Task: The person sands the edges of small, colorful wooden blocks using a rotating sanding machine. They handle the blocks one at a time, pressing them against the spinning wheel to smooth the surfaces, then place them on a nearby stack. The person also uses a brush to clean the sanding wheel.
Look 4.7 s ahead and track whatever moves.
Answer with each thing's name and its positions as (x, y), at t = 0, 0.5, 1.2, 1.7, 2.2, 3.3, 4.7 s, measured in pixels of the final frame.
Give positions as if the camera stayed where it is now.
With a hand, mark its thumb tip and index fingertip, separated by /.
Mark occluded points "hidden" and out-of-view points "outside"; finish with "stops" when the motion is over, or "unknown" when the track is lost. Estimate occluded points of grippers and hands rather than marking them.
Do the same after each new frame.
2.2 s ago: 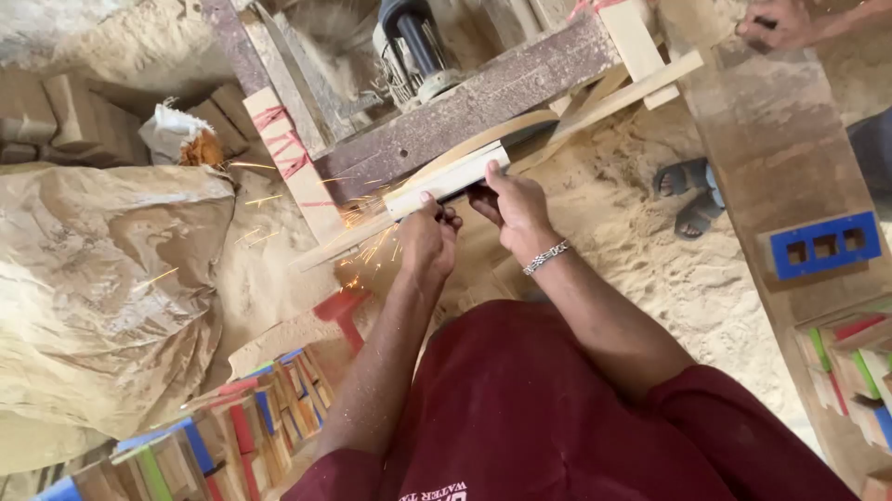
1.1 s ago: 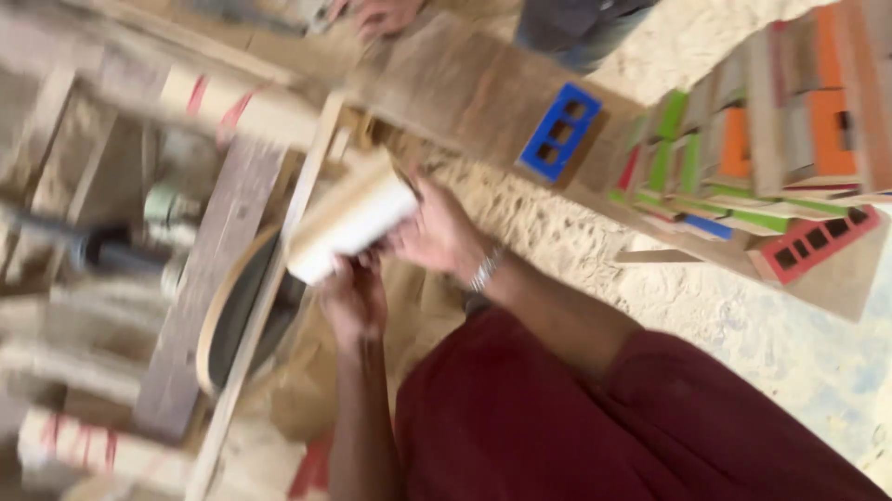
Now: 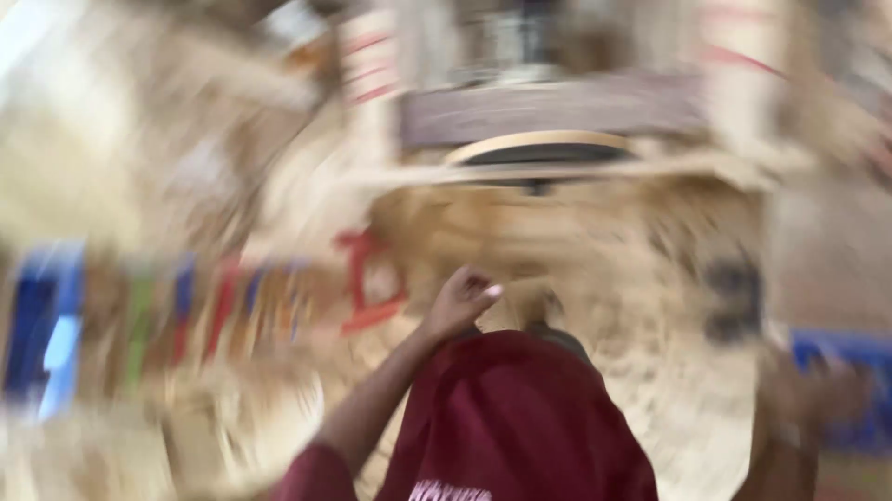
blue-faced wooden block with three square holes: hidden outside (261, 295) (489, 314) (458, 210) (550, 211) (569, 284)
left hand: (500, 287)/(491, 280) (9, 306)/outside (259, 303)/(268, 310) (449, 313)/(451, 309) (434, 223)/(436, 222) (522, 224)/(526, 227) (521, 291)/(522, 278)
right hand: (786, 342)/(817, 344) (547, 283)/(564, 273) (423, 369)/(434, 308) (518, 344)/(523, 319) (513, 215)/(488, 232) (620, 211)/(590, 233) (644, 319)/(618, 297)

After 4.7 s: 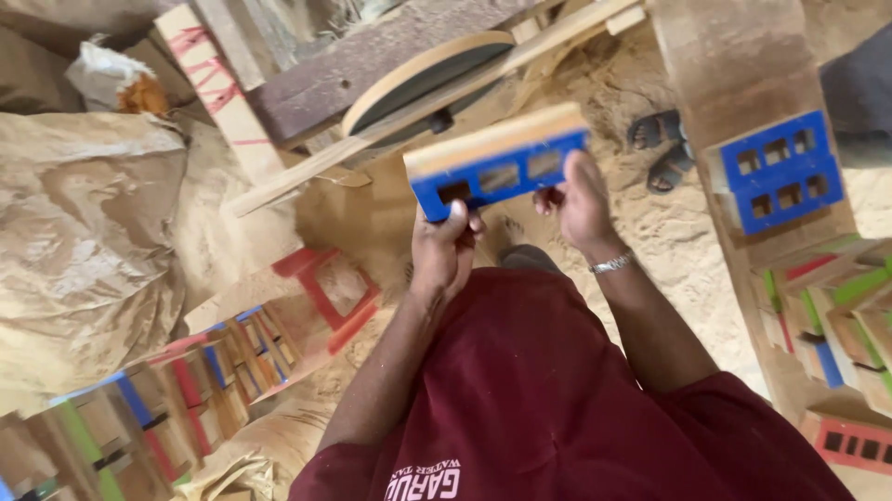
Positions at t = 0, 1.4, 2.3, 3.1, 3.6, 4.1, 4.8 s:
blue-faced wooden block with three square holes: (498, 167) (558, 75) (427, 175) (496, 137) (530, 107) (465, 202) (369, 154)
left hand: (460, 201)/(455, 189) (529, 126)/(533, 124) (400, 159)/(422, 160) (474, 120)/(477, 124) (509, 95)/(510, 106) (440, 211)/(432, 190) (361, 173)/(350, 161)
right hand: (576, 155)/(546, 154) (628, 26)/(604, 55) (432, 146)/(424, 167) (505, 102)/(498, 127) (540, 71)/(526, 97) (484, 174)/(483, 149) (419, 119)/(418, 155)

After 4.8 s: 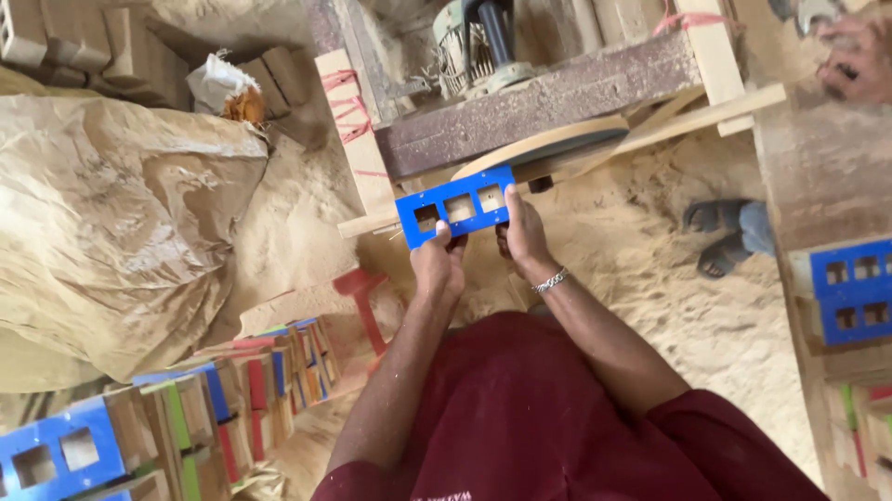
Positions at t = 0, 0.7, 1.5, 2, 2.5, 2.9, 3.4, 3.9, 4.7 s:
blue-faced wooden block with three square holes: (457, 206) (561, 185) (646, 152) (654, 267) (513, 199) (547, 179) (619, 159) (609, 267) (529, 217)
left hand: (444, 221)/(433, 207) (543, 206)/(540, 198) (617, 185)/(606, 172) (606, 301)/(587, 252) (490, 218)/(492, 210) (529, 201)/(522, 192) (595, 181)/(585, 173) (594, 279)/(588, 249) (511, 208)/(519, 224)
right hand: (515, 185)/(505, 216) (626, 164)/(604, 195) (723, 138)/(690, 169) (708, 300)/(690, 236) (571, 184)/(554, 209) (609, 160)/(591, 193) (692, 135)/(664, 169) (626, 274)/(640, 238) (540, 191)/(539, 210)

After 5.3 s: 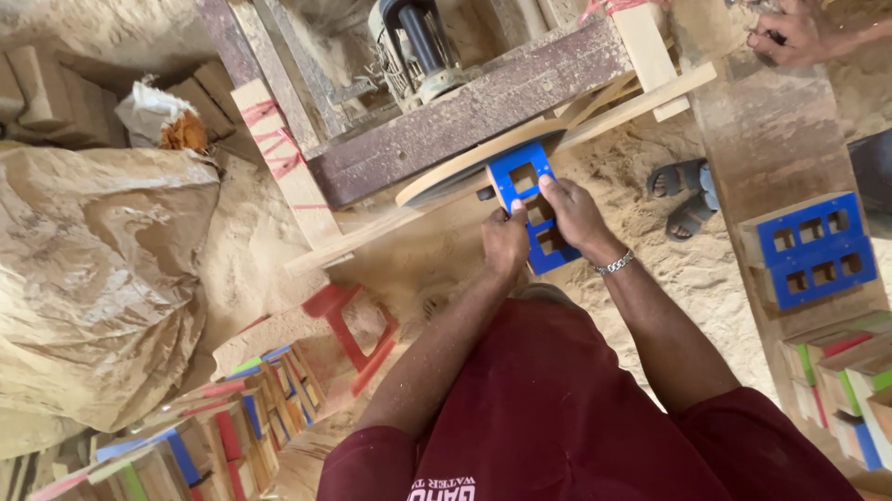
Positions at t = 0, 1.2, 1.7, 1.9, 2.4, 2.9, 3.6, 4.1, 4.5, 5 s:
blue-faced wooden block with three square holes: (534, 206) (477, 253) (457, 206) (481, 194) (564, 149) (754, 196) outside (855, 219) hidden hidden
left hand: (518, 202)/(521, 213) (440, 240)/(451, 243) (428, 196)/(442, 207) (449, 199)/(465, 212) (523, 155)/(536, 162) (655, 211)/(662, 201) (654, 275)/(648, 268) (477, 295)/(472, 290) (276, 421)/(217, 435) outside
right hand: (544, 180)/(537, 202) (529, 229)/(518, 231) (497, 174)/(491, 185) (521, 172)/(519, 186) (595, 124)/(588, 137) (713, 184)/(703, 178) outside (818, 206)/(825, 204) unknown

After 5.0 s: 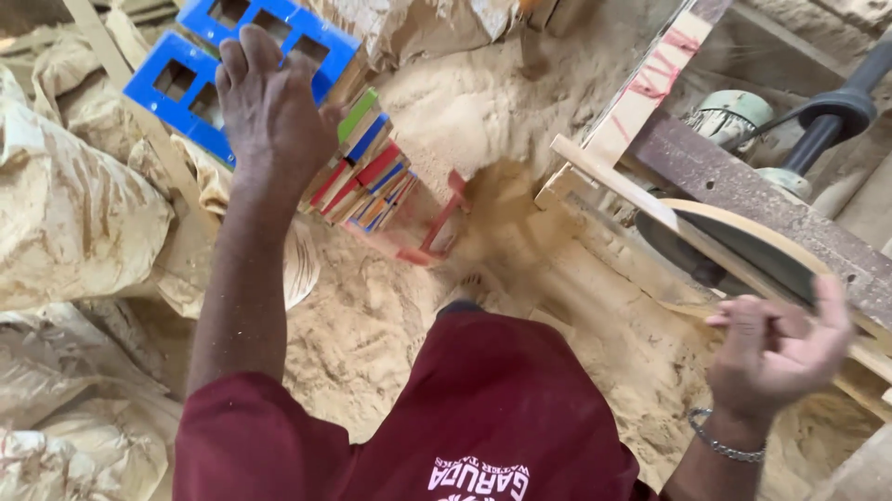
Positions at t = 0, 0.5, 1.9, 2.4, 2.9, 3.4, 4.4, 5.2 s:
blue-faced wooden block with three square holes: (270, 28) (456, 154) (617, 200) (660, 234) (711, 266) (773, 311) (706, 297) (710, 257)
left hand: (337, 114)/(301, 76) (507, 252)/(486, 243) (572, 186)/(572, 197) (616, 222)/(618, 229) (663, 250)/(660, 261) (724, 292)/(717, 300) (646, 280)/(646, 266) (656, 238)/(653, 251)
right hand: (753, 296)/(809, 278) (557, 328)/(597, 261) (676, 234)/(637, 245) (727, 269)/(684, 272) (773, 305)/(732, 308) (841, 352)/(792, 364) (774, 345)/(732, 329) (779, 294)/(734, 301)

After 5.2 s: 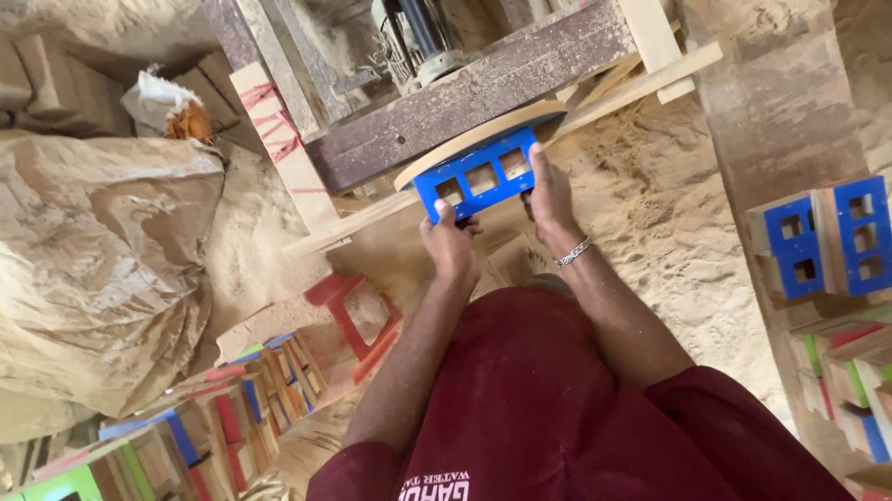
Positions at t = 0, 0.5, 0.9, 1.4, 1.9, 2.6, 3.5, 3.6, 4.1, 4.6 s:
blue-faced wooden block with three square holes: (479, 175) (583, 142) (593, 253) (491, 246) (465, 228) (540, 209) (611, 166) (637, 222) (484, 232) (506, 217)
left hand: (442, 200)/(454, 204) (546, 163)/(557, 168) (555, 275)/(514, 230) (473, 235)/(484, 230) (445, 213)/(456, 213) (521, 192)/(526, 194) (602, 168)/(591, 163) (608, 218)/(593, 184) (458, 221)/(475, 223) (483, 206)/(490, 214)
right hand: (540, 145)/(528, 177) (651, 110)/(627, 143) (600, 264)/(619, 230) (507, 230)/(492, 238) (474, 200)/(464, 222) (556, 178)/(538, 200) (640, 159)/(616, 156) (654, 215)/(637, 175) (500, 209)/(486, 225) (521, 194)/(508, 220)

